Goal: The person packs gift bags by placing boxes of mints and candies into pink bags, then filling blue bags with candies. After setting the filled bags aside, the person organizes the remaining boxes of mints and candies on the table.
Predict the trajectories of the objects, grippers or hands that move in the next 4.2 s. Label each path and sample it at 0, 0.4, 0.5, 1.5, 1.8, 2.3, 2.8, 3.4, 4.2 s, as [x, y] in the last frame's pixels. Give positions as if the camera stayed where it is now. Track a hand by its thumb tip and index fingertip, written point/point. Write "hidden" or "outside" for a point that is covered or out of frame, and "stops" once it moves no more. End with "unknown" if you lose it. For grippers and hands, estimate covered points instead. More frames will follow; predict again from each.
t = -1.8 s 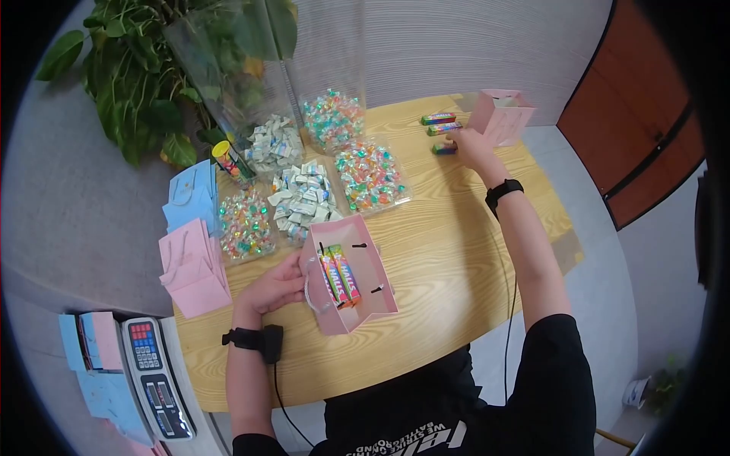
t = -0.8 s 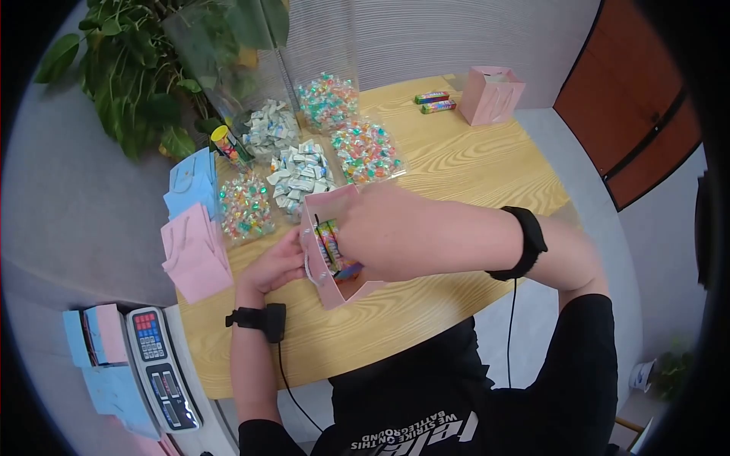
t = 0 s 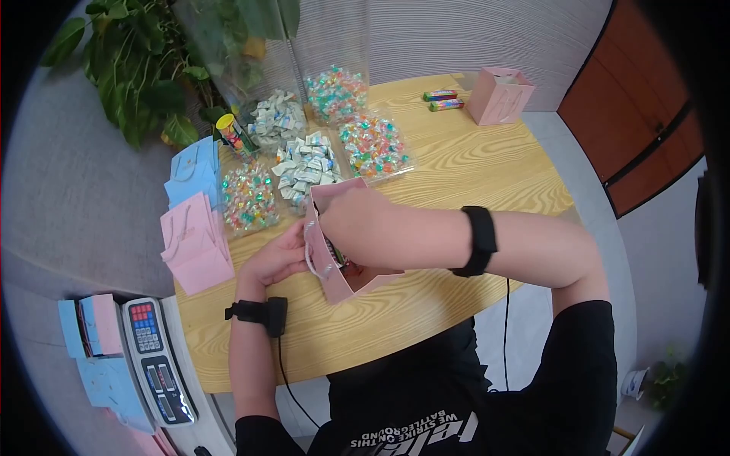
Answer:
pink gift bag: [334, 249] [353, 245] [355, 243] [358, 240] [359, 239] [366, 237] [348, 244] [342, 239] [356, 235]
Halls mint pack: [336, 253] [351, 241] [351, 241] [351, 241] hidden hidden hidden hidden hidden
Halls mint pack: [446, 105] [446, 105] [446, 105] [443, 112] [447, 132] [423, 193] [376, 206] [336, 218] [348, 241]
right hand: [361, 256]/[350, 243] [354, 220]/[351, 212] [356, 190]/[357, 185] [446, 114]/[441, 115] [450, 135]/[443, 129] [427, 195]/[414, 174] [336, 263]/[328, 252] [357, 260]/[351, 252] [433, 98]/[423, 91]

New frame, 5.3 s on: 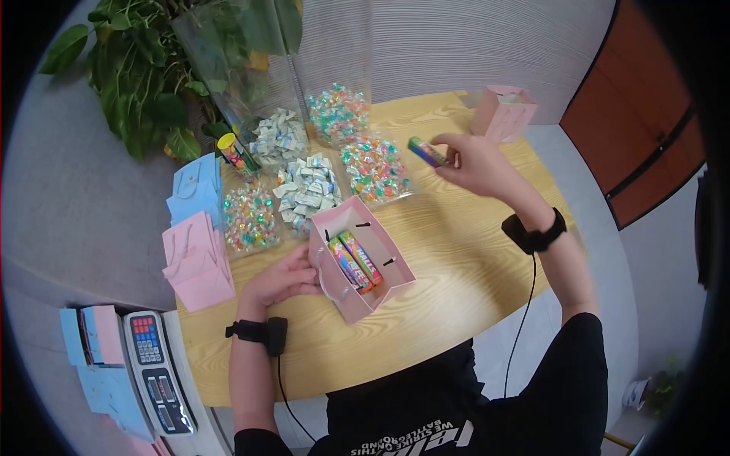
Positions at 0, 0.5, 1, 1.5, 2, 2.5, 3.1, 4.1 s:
pink gift bag: [358, 259] [346, 261] [348, 265] [359, 262] [362, 265] [379, 280] [394, 289] [532, 147]
Halls mint pack: [430, 154] [340, 240] [348, 250] [355, 259] [355, 259] hidden hidden hidden
left hand: [314, 272]/[319, 241] [316, 273]/[321, 245] [316, 272]/[325, 247] [317, 269]/[324, 247] [334, 296]/[326, 252] [351, 286]/[338, 238] [375, 285]/[359, 250] [518, 157]/[502, 125]
right hand: [439, 170]/[436, 150] [344, 287]/[340, 277] [351, 278]/[340, 268] [403, 247]/[390, 222] [387, 229]/[370, 197] [406, 278]/[379, 218] [404, 235]/[394, 214] [555, 120]/[550, 102]

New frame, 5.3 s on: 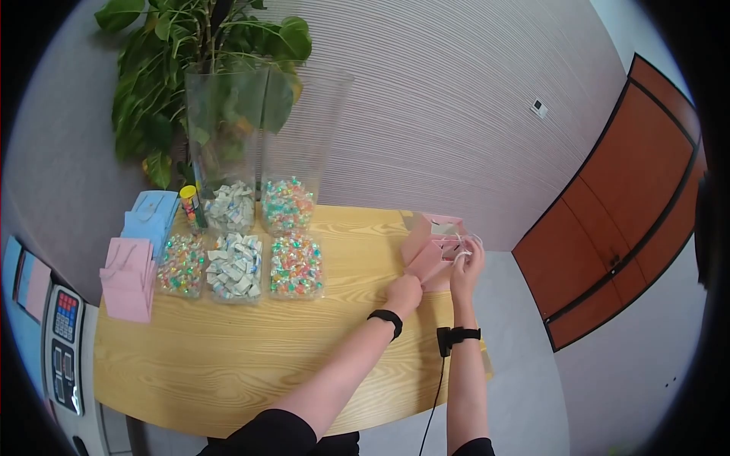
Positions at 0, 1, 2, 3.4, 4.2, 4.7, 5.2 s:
pink gift bag with silver handles: [128, 277] [128, 277] [128, 277] [217, 249] [188, 255] [229, 280] [212, 300]
left hand: [420, 285]/[414, 288] [233, 368]/[234, 354] [102, 270]/[96, 264] [188, 232]/[190, 218] [151, 224]/[171, 206] [202, 252]/[207, 219] [177, 258]/[197, 252]
right hand: [462, 253]/[463, 242] [287, 380]/[283, 366] [222, 368]/[233, 355] [233, 276]/[253, 231] [215, 288]/[218, 284] [221, 295]/[220, 250] [208, 327]/[195, 296]

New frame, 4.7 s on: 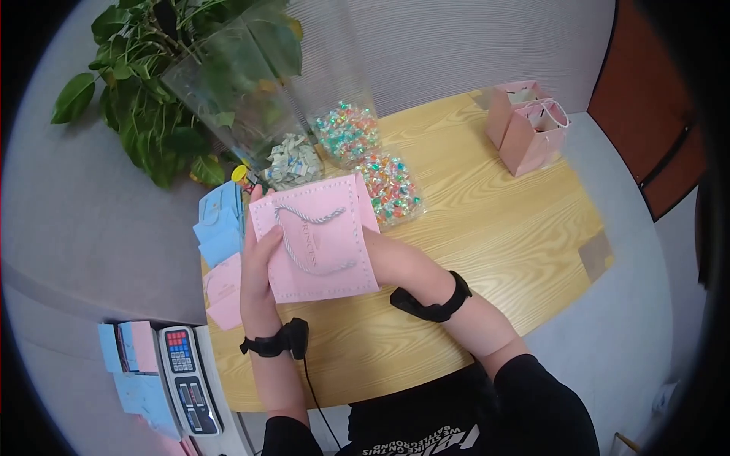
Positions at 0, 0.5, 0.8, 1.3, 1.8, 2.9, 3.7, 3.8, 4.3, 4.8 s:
pink gift bag with silver handles: [315, 238] [307, 266] [316, 288] [338, 307] [342, 306] [333, 293] stops
handful of colorful wrapped candies: hidden hidden hidden hidden hidden hidden [368, 172] [368, 167] [372, 159] [330, 241]
left hand: [271, 226]/[264, 189] [250, 245]/[270, 227] [265, 283]/[280, 264] [291, 304]/[307, 282] [293, 298]/[308, 281] [286, 288]/[304, 273] stops
right hand: [305, 265]/[283, 216] [307, 302]/[280, 276] [349, 284]/[321, 269] [363, 187]/[357, 163] [375, 205]/[366, 186] [368, 204]/[366, 184] [362, 175]/[365, 166] [360, 172]/[364, 164] [358, 163]/[363, 160] [314, 254]/[312, 246]

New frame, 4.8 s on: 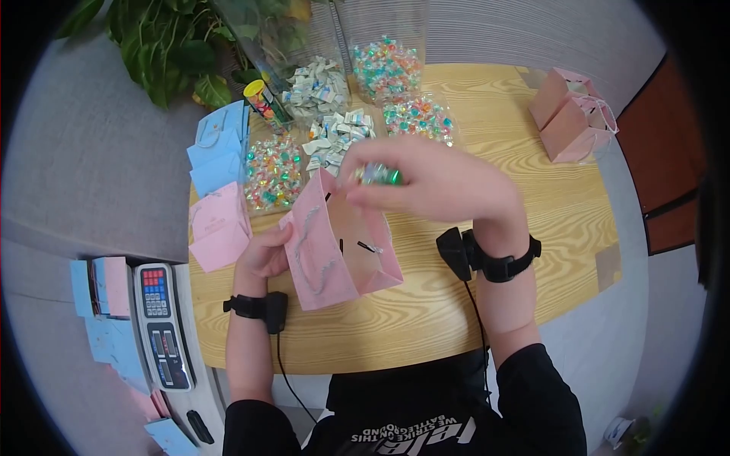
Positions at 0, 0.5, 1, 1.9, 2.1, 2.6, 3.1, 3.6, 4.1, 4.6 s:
handful of colorful wrapped candies: [378, 176] [335, 231] hidden hidden hidden hidden hidden hidden hidden hidden
handful of colorful wrapped candies: hidden hidden hidden hidden hidden hidden [416, 114] [395, 127] [356, 181] [341, 203]
right hand: [355, 189]/[349, 180] [342, 233]/[333, 228] [349, 234]/[351, 236] [414, 122]/[411, 96] [403, 159]/[405, 123] [413, 147]/[407, 129] [409, 122]/[411, 111] [383, 135]/[380, 122] [344, 198]/[337, 183] [339, 215]/[323, 181]

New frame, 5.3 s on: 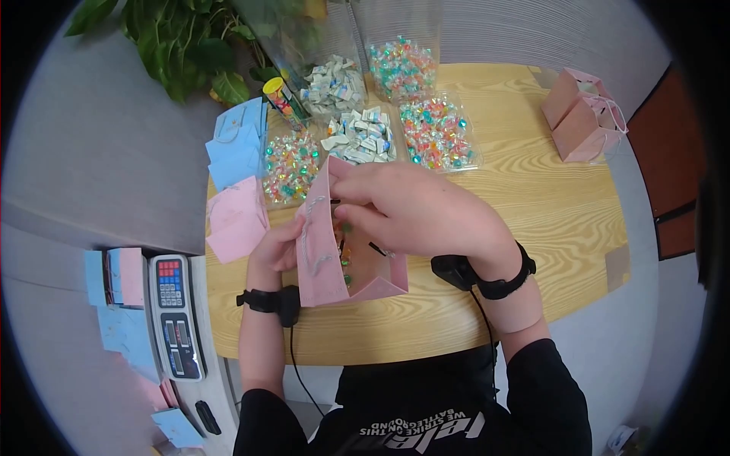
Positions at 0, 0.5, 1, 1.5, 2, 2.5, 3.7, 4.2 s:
pink gift bag with silver handles: [344, 239] [216, 249] [252, 258] [371, 243] [363, 241] [370, 238] [359, 234] [359, 235]
left hand: [297, 217]/[326, 205] [183, 252]/[200, 233] [204, 265]/[225, 249] [322, 218]/[339, 212] [313, 216]/[336, 211] [319, 220]/[337, 207] stops
right hand: [351, 211]/[357, 212] [322, 228]/[309, 216] [314, 245]/[313, 243] [446, 129]/[441, 124] [420, 158]/[423, 133] [428, 140]/[428, 131] [398, 213]/[389, 208] [368, 260]/[361, 246]

